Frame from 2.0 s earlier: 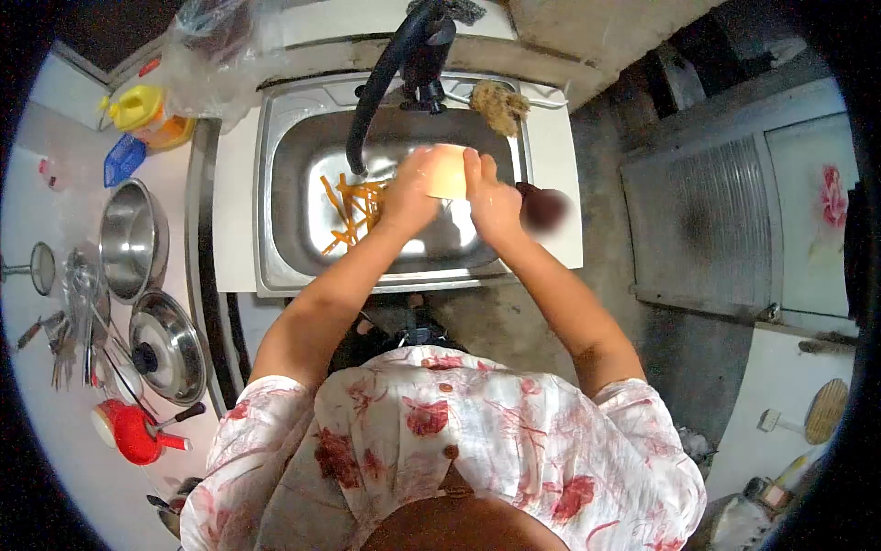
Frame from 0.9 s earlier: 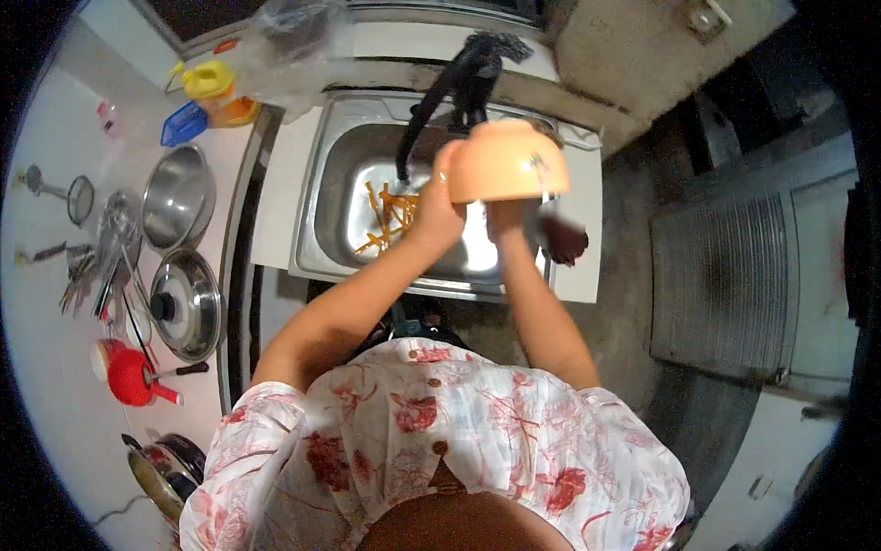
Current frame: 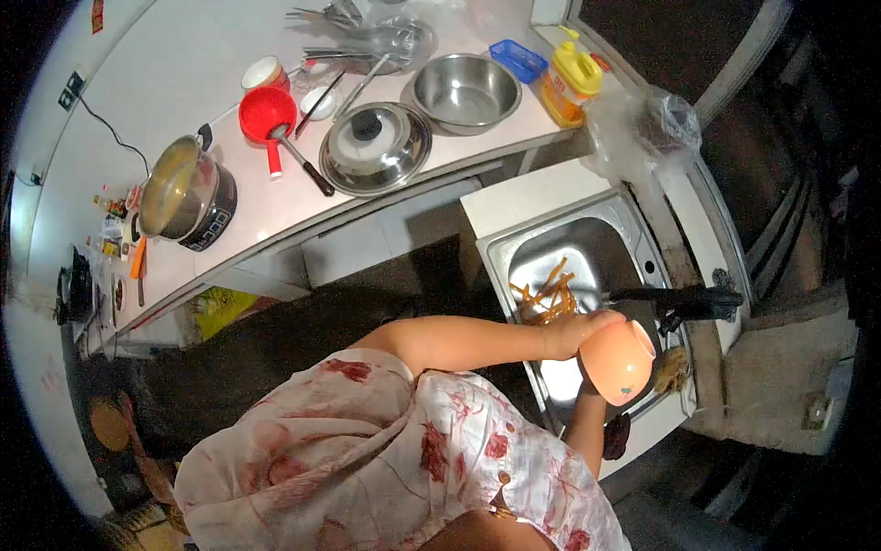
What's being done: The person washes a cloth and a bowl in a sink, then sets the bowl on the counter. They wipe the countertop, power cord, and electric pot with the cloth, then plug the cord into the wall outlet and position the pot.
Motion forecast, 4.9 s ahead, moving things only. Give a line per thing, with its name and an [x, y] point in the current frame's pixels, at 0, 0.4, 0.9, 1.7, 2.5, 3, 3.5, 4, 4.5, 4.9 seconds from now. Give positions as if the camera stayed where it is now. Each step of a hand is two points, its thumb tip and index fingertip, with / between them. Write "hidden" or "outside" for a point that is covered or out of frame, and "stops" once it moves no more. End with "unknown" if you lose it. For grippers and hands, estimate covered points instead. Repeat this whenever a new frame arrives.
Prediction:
orange bowl with white interior: [618, 361] [602, 361] [430, 257] [300, 195] [285, 169] [273, 167] stops
dark brown cloth: [617, 437] [617, 437] [617, 437] hidden hidden hidden hidden hidden [553, 403] [169, 328]
left hand: [601, 341]/[624, 318] [591, 336]/[619, 318] [421, 254]/[427, 216] [210, 268]/[220, 268] [200, 356]/[205, 357] [209, 357]/[213, 357] [190, 313]/[190, 306] [214, 284]/[219, 278] [209, 300]/[215, 292] [199, 331]/[210, 317]
right hand: [624, 349]/[622, 328] [609, 352]/[616, 341] [559, 332]/[567, 322] [324, 202]/[325, 204] [299, 178]/[302, 182] [283, 200]/[291, 205] [384, 218]/[392, 220] [595, 415]/[614, 411] [589, 394]/[587, 384] [202, 328]/[206, 309]

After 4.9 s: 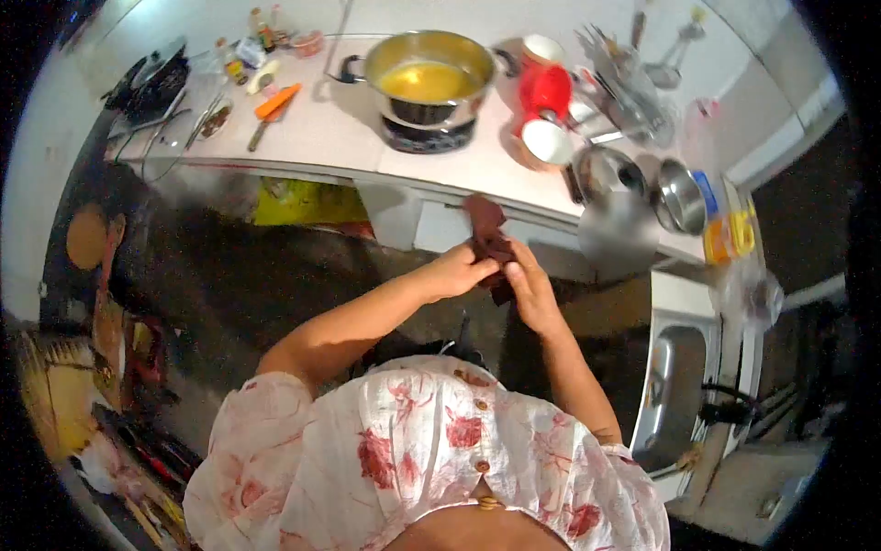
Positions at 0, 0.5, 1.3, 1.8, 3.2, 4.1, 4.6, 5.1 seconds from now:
dark brown cloth: [489, 242] [264, 201] [301, 133] [309, 94] [322, 62] [318, 51] [320, 55] [347, 51]
black power cord: [367, 17] [367, 17] [367, 17] [367, 17] [313, 52] [308, 43] [306, 40] [313, 38]
left hand: [495, 264]/[503, 255] [274, 188]/[285, 179] [189, 173]/[197, 174] [163, 179]/[169, 180] [184, 137]/[189, 139] [325, 59]/[328, 62] [317, 51]/[318, 54] [307, 36]/[308, 38]
right hand: [518, 266]/[512, 245] [303, 181]/[307, 184] [291, 165]/[293, 148] [330, 115]/[338, 99] [339, 79]/[343, 71] [338, 71]/[342, 63] [333, 75]/[336, 65] [373, 64]/[376, 58]

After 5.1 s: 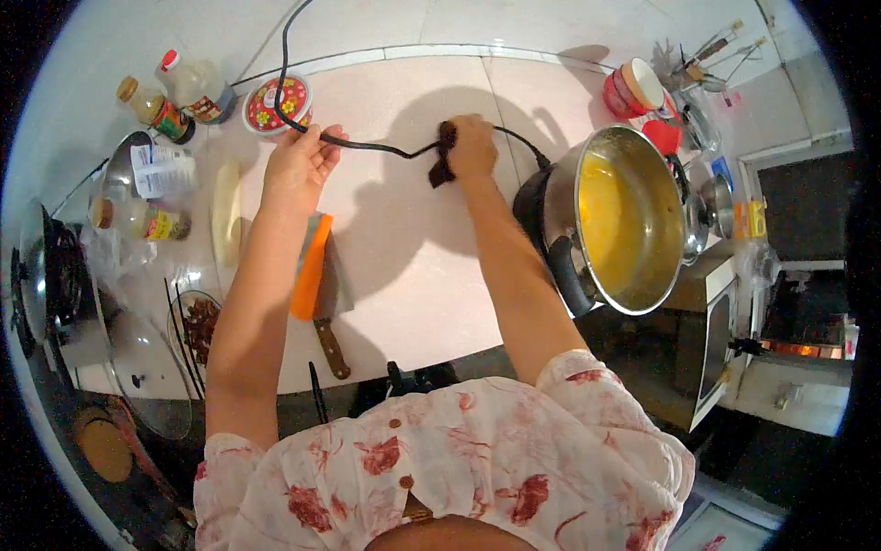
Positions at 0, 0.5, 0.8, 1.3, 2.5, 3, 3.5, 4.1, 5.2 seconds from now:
dark brown cloth: [445, 154] [432, 178] [509, 158] [417, 215] [486, 124] [453, 77] [442, 160] [472, 284] [643, 325]
black power cord: [361, 145] [365, 111] [372, 116] [367, 113] [383, 123] [383, 106] [388, 143] [437, 204] [437, 204]
steel electric pot with black handles and base: [617, 220] [617, 220] [617, 220] [617, 220] [617, 220] [617, 220] [617, 220] [617, 220] [595, 234]
left hand: [317, 127]/[315, 127] [311, 107]/[321, 104] [315, 108]/[326, 106] [311, 107]/[324, 104] [339, 120]/[350, 117] [356, 116]/[362, 114] [344, 139]/[359, 133] [425, 225]/[420, 217] [508, 241]/[521, 258]
right hand: [455, 141]/[456, 126] [402, 220]/[409, 190] [465, 170]/[483, 152] [422, 223]/[420, 202] [444, 133]/[466, 118] [414, 91]/[433, 78] [426, 194]/[429, 174] [486, 316]/[477, 307] [652, 330]/[655, 323]

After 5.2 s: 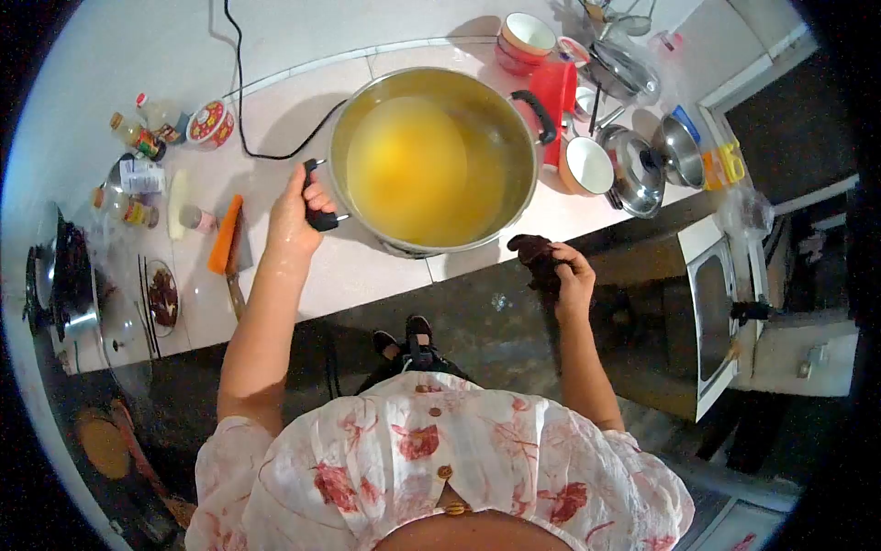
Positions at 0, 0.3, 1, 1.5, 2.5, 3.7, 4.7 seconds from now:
dark brown cloth: [538, 263] [538, 243] [484, 189] [422, 142] [353, 70] [411, 47] [372, 71]
steel electric pot with black handles and base: [432, 163] [394, 175] [348, 190] [339, 195] [339, 185] stops
left hand: [297, 164]/[310, 176] [256, 177]/[268, 186] [216, 186]/[229, 194] [204, 204]/[216, 211] stops
right hand: [556, 269]/[554, 257] [553, 251]/[552, 237] [490, 224]/[477, 201] [431, 169]/[413, 162] [357, 57]/[353, 50] [407, 59]/[414, 43] [364, 94]/[359, 79]

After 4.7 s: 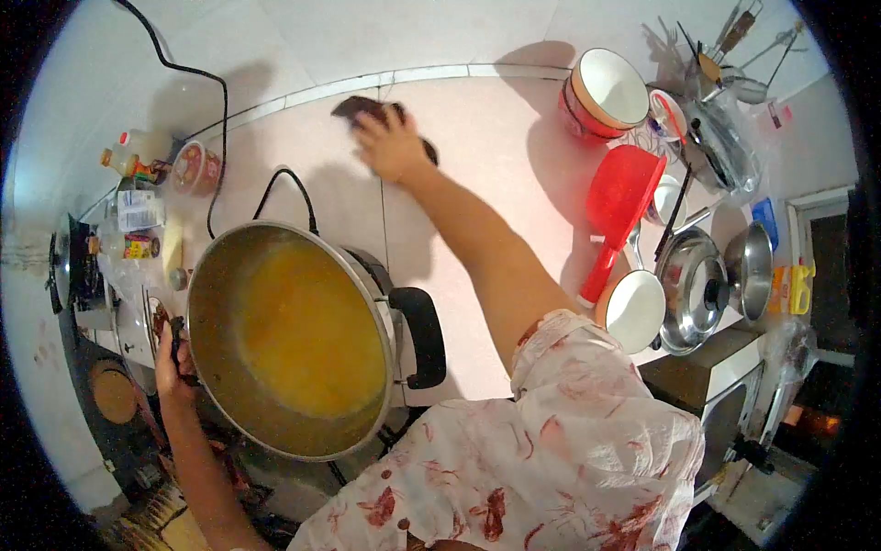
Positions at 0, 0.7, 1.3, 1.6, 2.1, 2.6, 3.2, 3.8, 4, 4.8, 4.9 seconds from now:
dark brown cloth: [377, 120] [456, 250] [453, 154] [553, 237] [544, 299] [456, 119] [430, 224] [361, 228] [367, 242] [471, 324] [469, 335]
steel electric pot with black handles and base: [293, 340] [293, 330] [282, 333] [286, 328] [287, 326] [288, 334] [290, 338] [274, 346] [268, 345] [287, 302] [293, 305]
left hand: [165, 322]/[180, 336] [167, 323]/[177, 328] [166, 325]/[177, 334] [165, 324]/[179, 331] [166, 325]/[177, 330] [167, 326]/[179, 333] [165, 323]/[180, 335] [162, 327]/[175, 338] [162, 330]/[177, 339] [167, 320]/[179, 314] [168, 323]/[181, 313]
right hand: [362, 155]/[359, 130] [464, 276]/[456, 254] [422, 183]/[424, 159] [516, 255]/[528, 232] [515, 324]/[534, 296] [445, 147]/[452, 118] [455, 249]/[442, 236] [362, 236]/[346, 221] [383, 258]/[363, 243] [483, 343]/[485, 323] [484, 354]/[488, 335]

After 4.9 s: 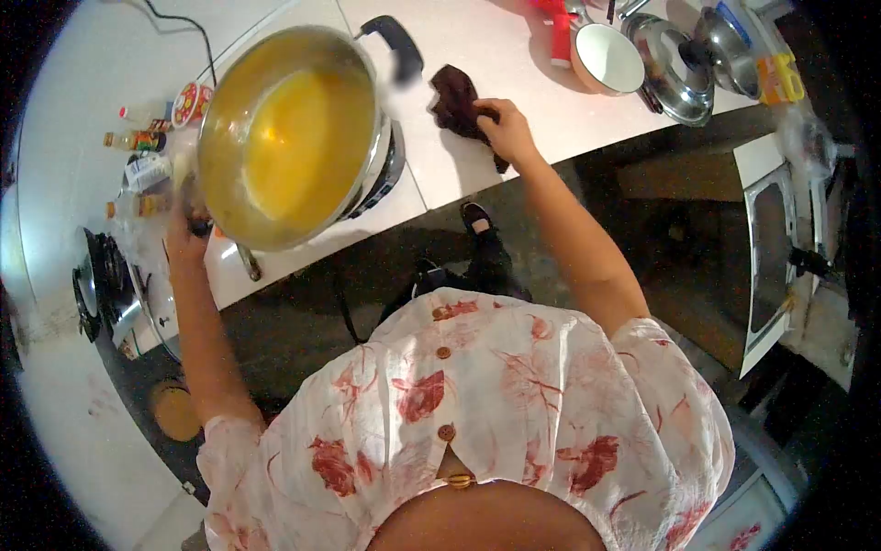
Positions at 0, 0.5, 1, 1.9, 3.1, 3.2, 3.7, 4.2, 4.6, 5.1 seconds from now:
dark brown cloth: [460, 105] [426, 158] [429, 152] [464, 86] [365, 226] [359, 225] [373, 167] [257, 143] [269, 95] [284, 60]
steel electric pot with black handles and base: [295, 139] [303, 130] [305, 129] [329, 104] [363, 60] stops
left hand: [179, 186]/[192, 177] [179, 183]/[195, 182] [180, 183]/[194, 181] [201, 161]/[217, 159] [362, 207]/[368, 185] [352, 206]/[354, 189] [361, 147]/[355, 150] [238, 145]/[250, 133] [253, 98]/[267, 83] [266, 57]/[282, 49]
right hand: [480, 118]/[478, 102] [421, 165]/[423, 147] [439, 129]/[439, 116] [441, 27]/[439, 38] [366, 206]/[361, 197] [378, 211]/[373, 202] [453, 167]/[448, 168] [438, 60]/[460, 47] [439, 75]/[460, 61] [425, 76]/[456, 64]

